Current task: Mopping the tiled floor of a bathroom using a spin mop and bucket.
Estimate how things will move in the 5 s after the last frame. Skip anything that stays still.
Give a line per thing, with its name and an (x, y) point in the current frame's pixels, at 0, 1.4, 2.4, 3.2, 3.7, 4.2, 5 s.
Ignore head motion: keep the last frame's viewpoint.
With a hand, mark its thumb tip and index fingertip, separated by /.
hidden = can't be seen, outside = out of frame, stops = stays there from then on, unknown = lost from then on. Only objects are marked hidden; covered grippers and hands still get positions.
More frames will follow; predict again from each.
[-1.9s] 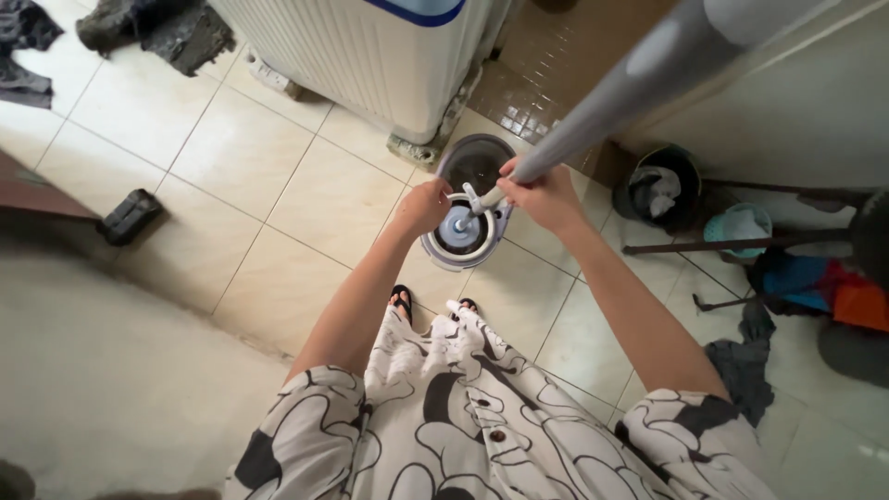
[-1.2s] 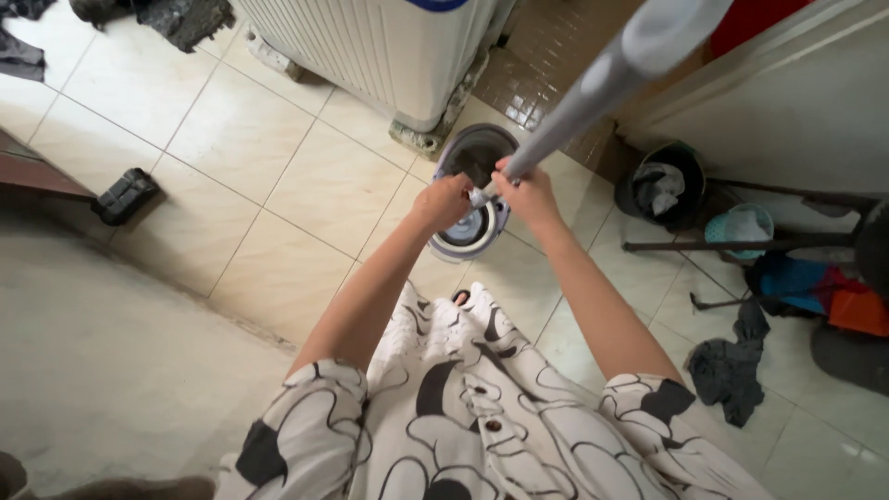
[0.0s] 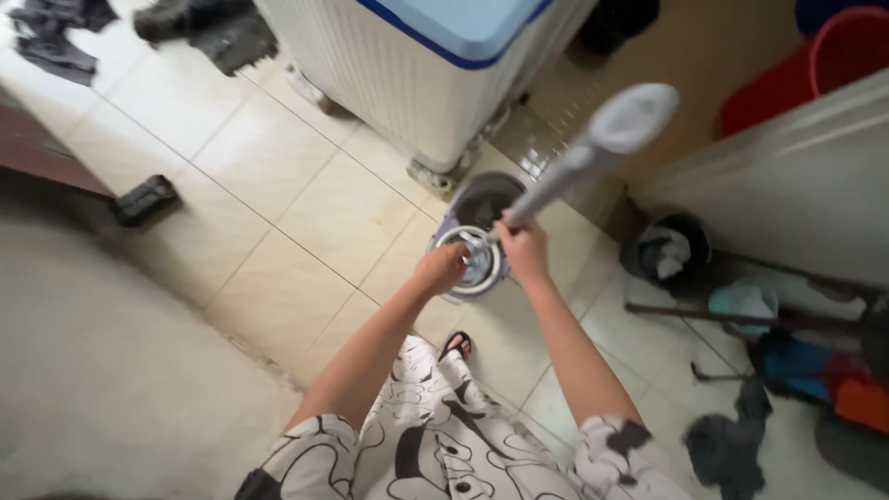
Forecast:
grey spin mop: (511, 222) (535, 198) (522, 211) (575, 207) (628, 179) (602, 143) outside
left hand: (459, 263)/(466, 256) (538, 201)/(536, 179) (518, 217)/(516, 204) (471, 280)/(465, 247) (561, 237)/(530, 212) (573, 215)/(557, 194) (228, 74)/(197, 76)
right hand: (497, 224)/(504, 218) (510, 212)/(513, 205) (501, 230)/(503, 234) (571, 205)/(578, 208) (697, 148)/(710, 165) (567, 215)/(580, 171) (165, 48)/(167, 33)

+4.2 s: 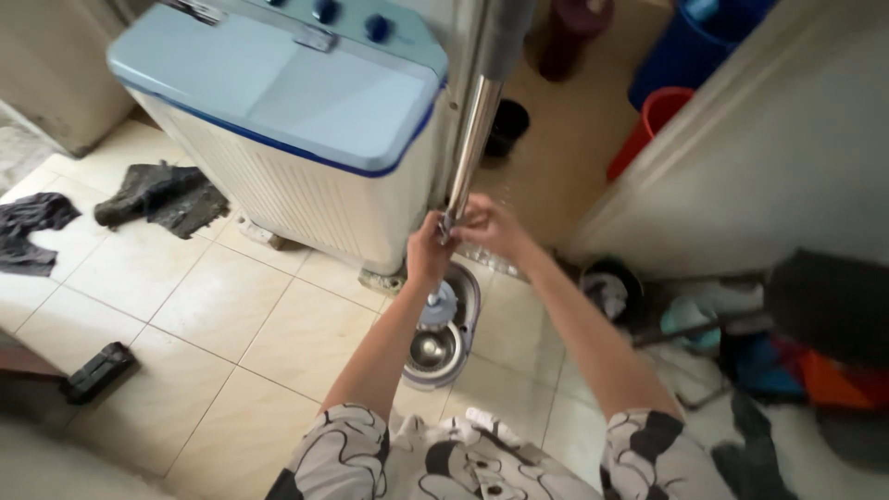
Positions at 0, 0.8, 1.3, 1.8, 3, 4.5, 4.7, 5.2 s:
grey spin mop: (463, 181) (153, 147) outside outside outside outside outside outside
left hand: (461, 233)/(447, 222) (196, 199)/(172, 205) (20, 134)/(1, 141) outside outside outside outside outside
right hand: (456, 233)/(457, 203) (150, 186)/(152, 177) outside outside outside outside outside outside

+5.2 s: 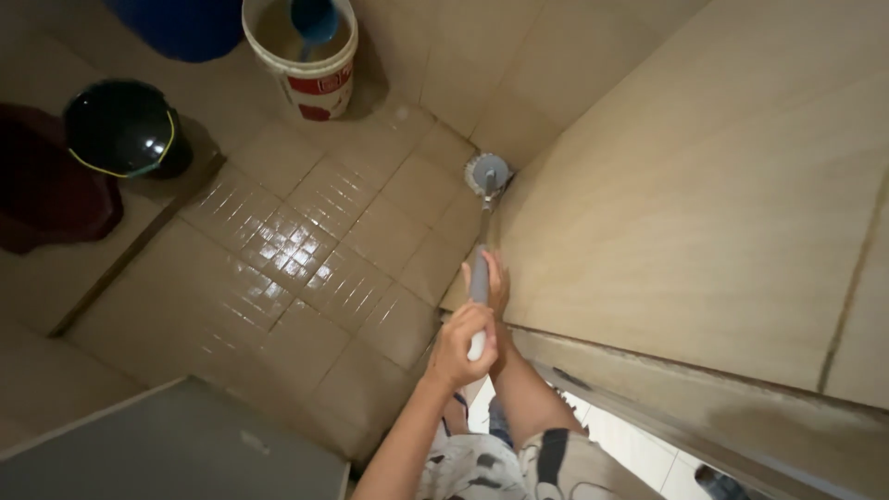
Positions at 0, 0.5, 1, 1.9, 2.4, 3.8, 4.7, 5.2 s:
grey spin mop: (481, 253) (484, 270) (475, 221) (449, 217) (425, 221) (398, 192) (215, 392) (403, 264)
left hand: (491, 341)/(486, 336) (559, 354)/(549, 352) (515, 316)/(516, 310) (505, 300)/(499, 296) (482, 303)/(475, 299) (314, 286)/(300, 265) (187, 462)/(161, 449) (313, 362)/(297, 340)
right hand: (468, 267)/(482, 249) (476, 276)/(485, 264) (476, 243)/(484, 225) (441, 241)/(450, 226) (439, 226)/(434, 237) (402, 203)/(400, 202) (230, 406)/(232, 377) (416, 270)/(413, 286)

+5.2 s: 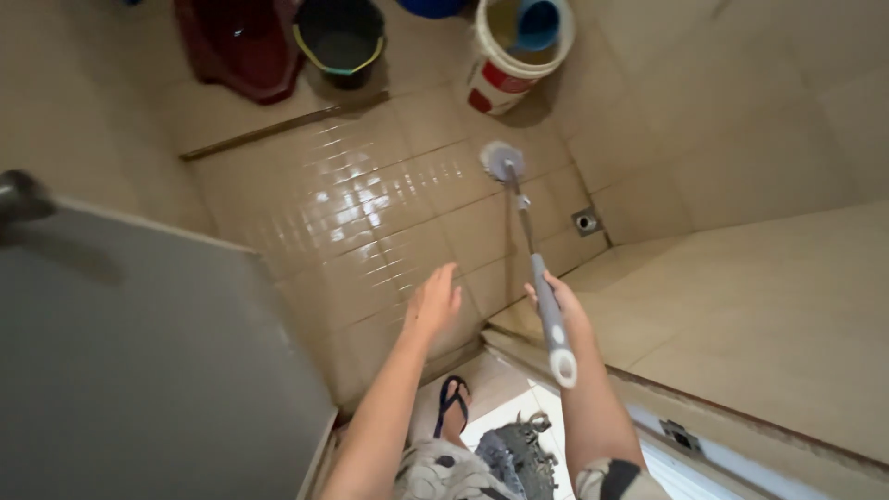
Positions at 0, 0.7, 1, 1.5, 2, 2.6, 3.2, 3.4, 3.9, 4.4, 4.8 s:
grey spin mop: (536, 260) (402, 342) (394, 350) (517, 348) (392, 436) outside (488, 436) (502, 450) (433, 427) (440, 446) (381, 424)
left hand: (457, 290)/(453, 265) (357, 361)/(347, 340) (369, 396)/(354, 375) (487, 467)/(475, 444) outside outside outside outside outside outside outside
right hand: (545, 271)/(531, 282) (404, 370)/(406, 360) (418, 392)/(400, 369) (517, 358)/(515, 365) (397, 470)/(410, 474) outside (500, 454)/(510, 464) (508, 472)/(517, 481) (442, 456)/(450, 451) (445, 444)/(455, 459) (387, 427)/(382, 418)

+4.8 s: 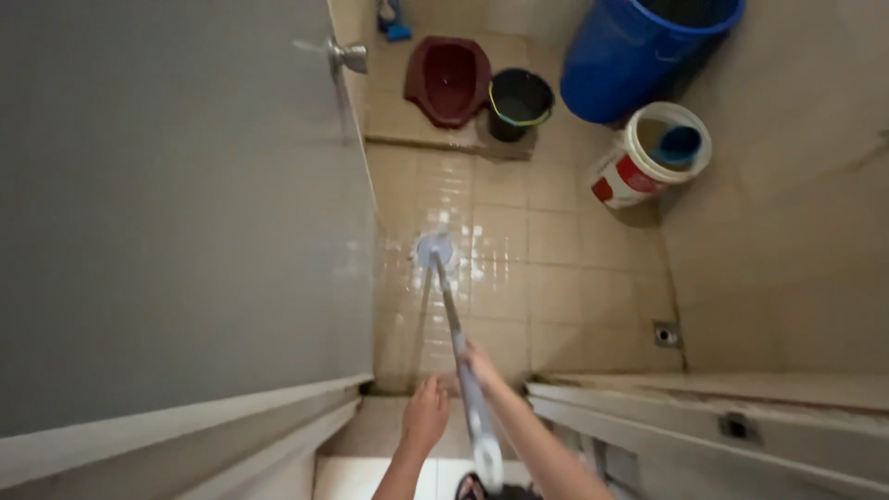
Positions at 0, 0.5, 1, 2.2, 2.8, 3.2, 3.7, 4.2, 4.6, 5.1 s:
grey spin mop: (460, 343) (477, 326) (480, 241) (513, 243) (453, 223) (457, 238) (495, 485) (550, 498) (542, 448) (534, 400)
left hand: (444, 393)/(438, 377) (439, 380)/(440, 360) (452, 367)/(450, 341) (454, 301)/(454, 279) (426, 289)/(424, 267) (418, 333)/(414, 306) outside/(447, 482) (558, 495)/(555, 471) (551, 442)/(542, 421) (553, 398)/(539, 377)
right hand: (465, 345)/(461, 343) (489, 347)/(488, 362) (491, 266)/(488, 279) (512, 272)/(510, 268) (461, 247)/(460, 240) (467, 263)/(467, 261) outside outside (757, 464)/(741, 488) (736, 365)/(723, 393)

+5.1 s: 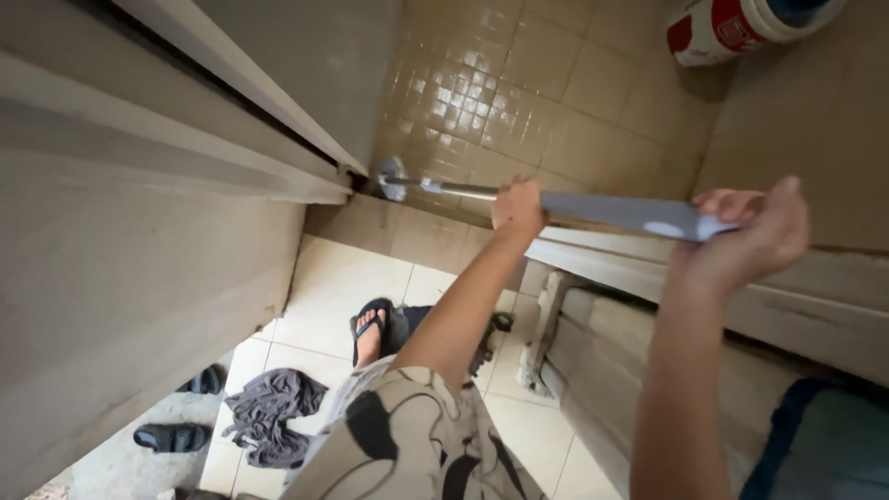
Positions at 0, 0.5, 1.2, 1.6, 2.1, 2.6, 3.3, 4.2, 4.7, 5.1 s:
grey spin mop: (528, 201) (553, 202) (531, 195) (594, 230) (526, 207) (619, 235) (599, 216) (616, 205) (581, 169) (575, 175)
left hand: (545, 216)/(537, 193) (567, 218)/(564, 200) (556, 215)/(549, 200) (616, 248)/(614, 229) (537, 216)/(540, 205) (638, 250)/(638, 233) (608, 231)/(610, 214) (617, 220)/(619, 206) (591, 183)/(591, 177) (576, 190)/(580, 181)
right hand: (797, 182)/(756, 215) (870, 181)/(811, 213) (811, 191)/(782, 214) outside/(836, 264) (793, 209)/(749, 237) (879, 241)/(819, 268) (883, 212)/(821, 249) outside/(857, 260) outside (842, 192)/(797, 216)

